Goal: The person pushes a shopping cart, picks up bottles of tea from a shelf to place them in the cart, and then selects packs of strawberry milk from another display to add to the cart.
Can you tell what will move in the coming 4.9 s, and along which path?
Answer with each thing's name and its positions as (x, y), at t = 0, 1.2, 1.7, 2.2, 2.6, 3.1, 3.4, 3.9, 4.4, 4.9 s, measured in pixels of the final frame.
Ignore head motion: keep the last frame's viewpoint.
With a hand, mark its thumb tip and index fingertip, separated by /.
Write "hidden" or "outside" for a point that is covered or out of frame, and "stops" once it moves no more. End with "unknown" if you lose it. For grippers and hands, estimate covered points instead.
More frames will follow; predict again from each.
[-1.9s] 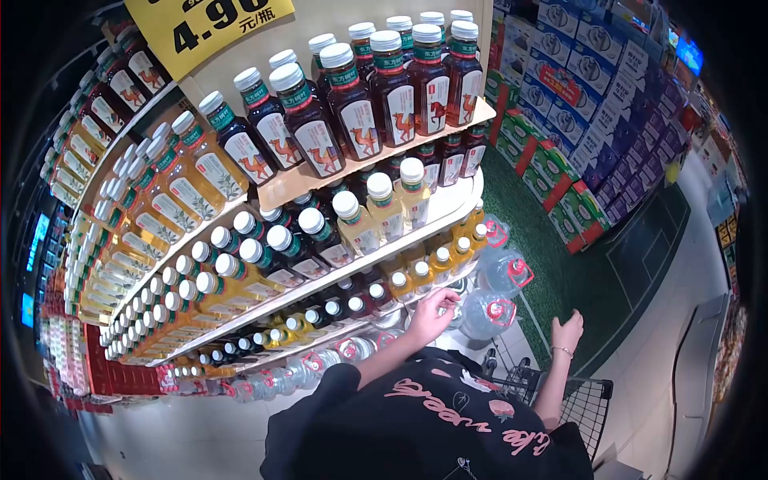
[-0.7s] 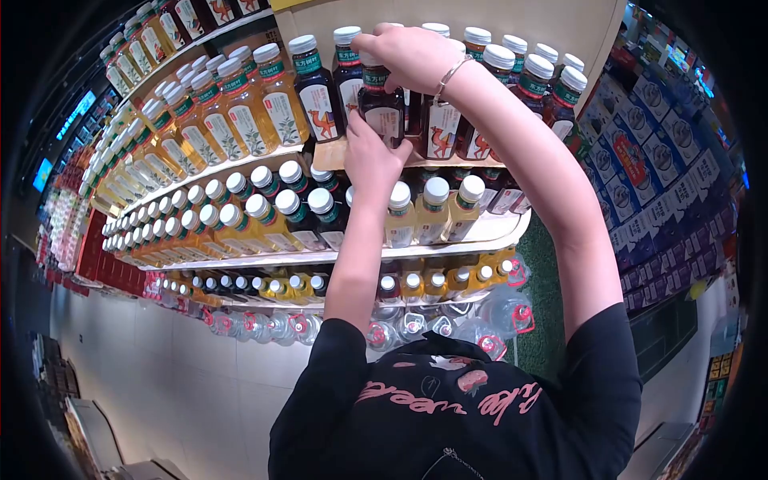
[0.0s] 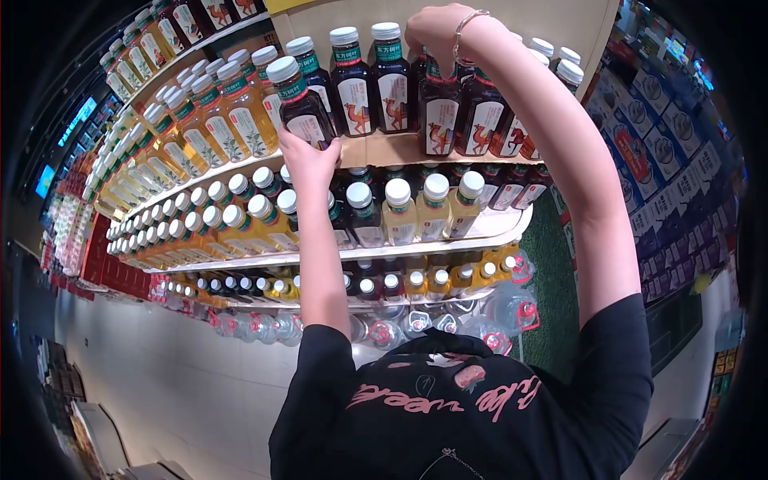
dark tea bottle with camel label: (439, 106) (349, 103) stops
dark tea bottle with camel label: (481, 116) hidden hidden (395, 107) stops
red tea bottle with horse label: (512, 130) (512, 130) (512, 130) (512, 130) (512, 130) (512, 101) (463, 96) (467, 94) (458, 94) (502, 98)
dark tea bottle with camel label: (554, 106) (554, 106) (554, 106) (554, 106) (554, 106) (554, 106) (554, 106) (554, 106) (574, 119) (608, 123)
left hand: (337, 139)/(281, 124) (366, 149)/(359, 117) (361, 140)/(293, 122) (357, 145)/(289, 119) (356, 138)/(305, 117) (505, 132)/(485, 85) (460, 139)/(453, 94) (461, 142)/(456, 98) (463, 154)/(472, 118) (498, 148)/(512, 127)

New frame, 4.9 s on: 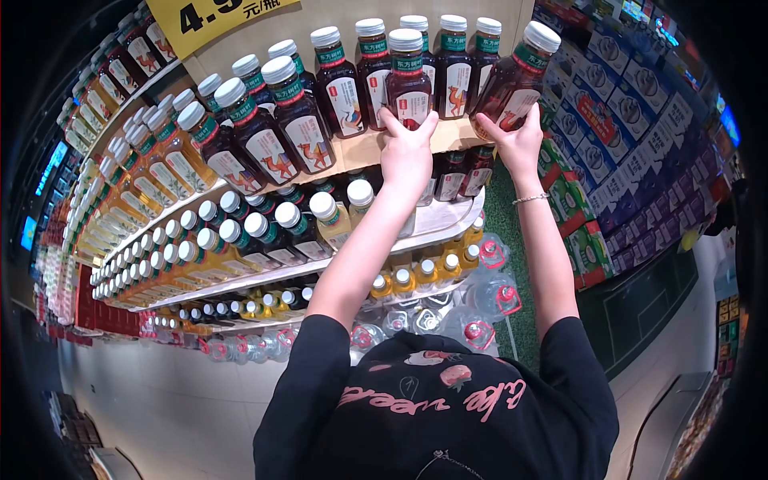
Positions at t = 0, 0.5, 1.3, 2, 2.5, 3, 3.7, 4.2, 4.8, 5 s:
red tea bottle with horse label: (408, 88) (418, 90) (416, 94) (416, 94) (400, 92) (401, 108) stops
dark tea bottle with camel label: (512, 85) (523, 85) (342, 106) (352, 112) stops
left hand: (419, 140)/(431, 116) (430, 158)/(438, 121) (285, 173)/(206, 165) (282, 171)/(199, 174) (364, 169)/(368, 127) (469, 279)/(463, 254) (429, 461)/(451, 458) outside outside outside
right hand: (479, 115)/(511, 100) (478, 122)/(512, 95) (333, 153)/(372, 100) (379, 141)/(420, 106) (384, 141)/(431, 104) (511, 251)/(567, 246) outside outside outside outside

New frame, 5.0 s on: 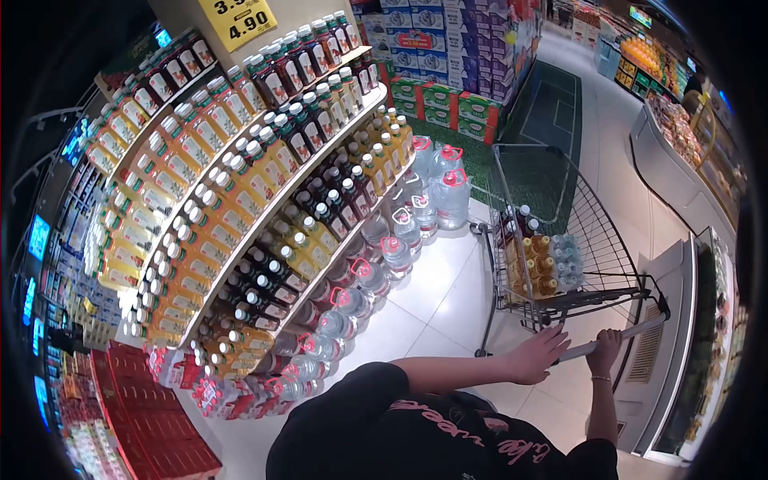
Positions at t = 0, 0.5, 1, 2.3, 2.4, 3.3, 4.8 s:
wire shopping cart: (558, 240) (571, 302) (557, 366) outside outside outside hidden
left hand: (545, 373)/(567, 340) (499, 374)/(497, 366) (449, 396)/(448, 392) (400, 476)/(399, 474) outside outside unknown
right hand: (593, 343)/(598, 340) (570, 372)/(574, 364) (536, 406)/(545, 403) outside/(500, 474) outside outside unknown

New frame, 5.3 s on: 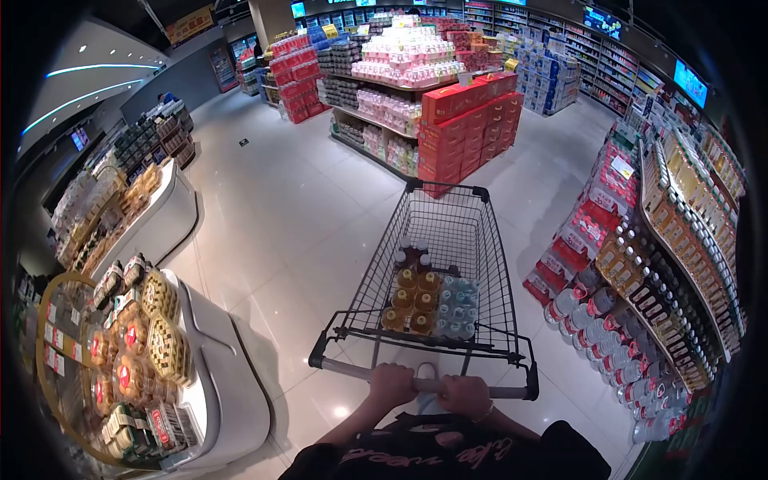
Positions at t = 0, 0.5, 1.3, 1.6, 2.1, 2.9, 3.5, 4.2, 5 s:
wire shopping cart: (434, 276) (383, 226) (336, 172) (324, 159) (317, 140) (313, 127) (314, 139) (319, 132) (319, 132)
pack of pink strawberry milk: hidden hidden hidden hidden (400, 54) (400, 54) (400, 54) (401, 52) (376, 42)
left hand: (412, 387)/(404, 382) (386, 281)/(379, 282) (327, 179)/(323, 178) (312, 158)/(310, 157) (300, 130)/(300, 134) (285, 124)/(280, 122) (285, 126)/(282, 126) (392, 55)/(393, 47) (370, 46)/(368, 40)
right hand: (439, 396)/(447, 387) (412, 281)/(417, 273) (352, 173)/(352, 164) (381, 146)/(370, 132) (360, 121)/(356, 113) (349, 103)/(342, 98) (375, 56)/(373, 54) (394, 49)/(410, 44) (374, 45)/(381, 34)

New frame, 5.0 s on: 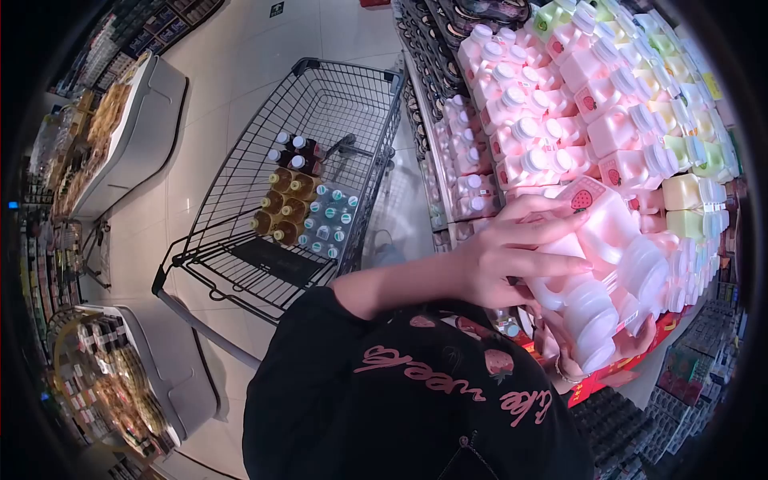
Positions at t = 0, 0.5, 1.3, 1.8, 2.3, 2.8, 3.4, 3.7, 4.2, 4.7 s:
pack of pink strawberry milk: (594, 264) (320, 119) (337, 160) (333, 162) (335, 162) (359, 173) stops
left hand: (545, 294)/(574, 269) (317, 148)/(292, 116) (332, 161)/(325, 148) (328, 180)/(329, 168) (347, 171)/(343, 152) (369, 181)/(370, 164) (383, 137)/(375, 133) (525, 122)/(544, 97) (622, 185)/(638, 113) (614, 185)/(629, 120)
right hand: (556, 323)/(646, 304) (327, 138)/(316, 96) (336, 171)/(338, 156) (332, 136)/(336, 127) (409, 164)/(406, 157) (414, 186)/(413, 180) (529, 205)/(536, 192) (643, 228)/(675, 215) (637, 151)/(657, 138) (636, 157)/(650, 139)

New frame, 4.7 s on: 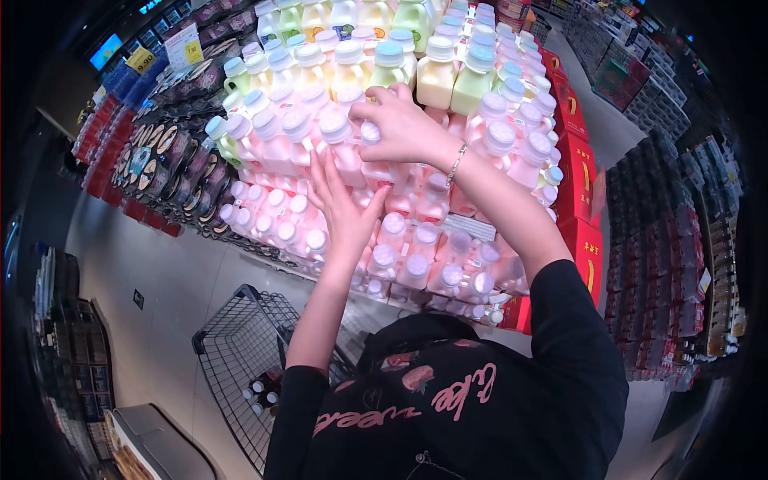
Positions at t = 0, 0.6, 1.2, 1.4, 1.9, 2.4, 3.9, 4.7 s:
pack of pink strawberry milk: (358, 144) (369, 156) (350, 262) (325, 284) (362, 190) (370, 145) (367, 120) (367, 120)
pack of pink strawberry milk: hidden hidden hidden hidden hidden hidden (463, 314) (271, 401)
left hand: (389, 191)/(326, 151) (363, 203)/(356, 189) (277, 282)/(325, 244) (260, 312)/(298, 271) (278, 228)/(315, 195) (372, 214)/(356, 173) (406, 315)/(440, 310) (261, 406)/(268, 384)
right hand: (368, 154)/(357, 120) (376, 161)/(366, 129) (338, 316)/(311, 285) (314, 337)/(286, 312) (350, 200)/(335, 161) (367, 144)/(359, 116) (491, 337)/(484, 315) (281, 412)/(262, 400)

